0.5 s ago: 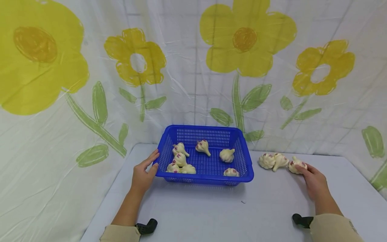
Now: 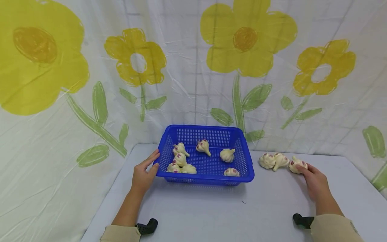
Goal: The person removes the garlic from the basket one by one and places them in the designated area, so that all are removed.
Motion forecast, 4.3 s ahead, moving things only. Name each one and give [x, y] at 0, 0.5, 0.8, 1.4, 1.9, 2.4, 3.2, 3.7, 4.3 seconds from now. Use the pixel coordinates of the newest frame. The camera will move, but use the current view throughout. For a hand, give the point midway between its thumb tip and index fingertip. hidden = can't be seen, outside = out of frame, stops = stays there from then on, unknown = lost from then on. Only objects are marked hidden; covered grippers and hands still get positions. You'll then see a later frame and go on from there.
white garlic bulb with purple marks: [232, 173] [232, 173] [232, 173] [232, 173] [232, 173] [229, 173] [226, 172] [220, 170] [218, 169]

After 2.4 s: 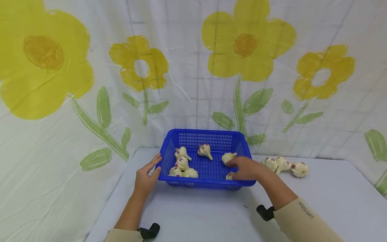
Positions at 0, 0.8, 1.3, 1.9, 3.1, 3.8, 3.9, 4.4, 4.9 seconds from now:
white garlic bulb with purple marks: [231, 176] [228, 175] [222, 174] [220, 173] [220, 173] [217, 167] [217, 166] [217, 159] [221, 151]
right hand: [226, 171] [226, 176] [221, 176] [219, 177] [218, 176] [213, 170] [213, 167] [214, 159] [218, 151]

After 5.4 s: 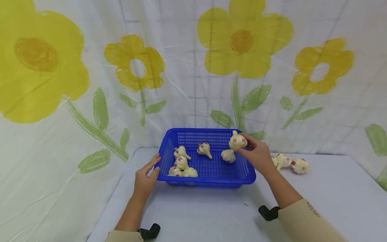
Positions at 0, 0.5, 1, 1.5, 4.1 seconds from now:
white garlic bulb with purple marks: [238, 141] [299, 143] [330, 163] [323, 174] [319, 171]
right hand: [236, 141] [298, 142] [330, 162] [325, 172] [327, 153]

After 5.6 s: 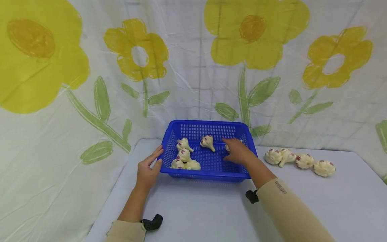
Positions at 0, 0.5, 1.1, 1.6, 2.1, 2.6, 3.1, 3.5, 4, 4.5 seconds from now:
white garlic bulb with purple marks: [229, 147] [229, 151] [228, 152] [228, 153] [226, 155] [223, 156] [222, 156] [224, 157] [224, 157] [221, 154]
right hand: [221, 149] [224, 153] [225, 151] [223, 152] [221, 156] [219, 157] [218, 155] [218, 155] [219, 157] [218, 154]

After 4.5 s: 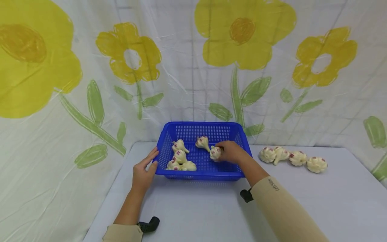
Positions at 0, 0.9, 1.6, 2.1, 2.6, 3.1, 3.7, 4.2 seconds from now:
white garlic bulb with purple marks: [216, 154] [214, 145] [226, 132] [268, 146] [261, 161] stops
right hand: [213, 154] [211, 146] [225, 132] [267, 146] [261, 160] stops

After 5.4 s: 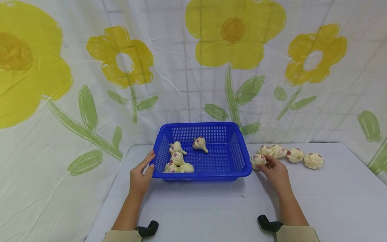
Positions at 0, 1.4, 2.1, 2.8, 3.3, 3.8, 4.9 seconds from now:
right hand: [259, 160] [222, 143] [181, 151] [182, 168] [182, 173] [181, 165] [183, 163]

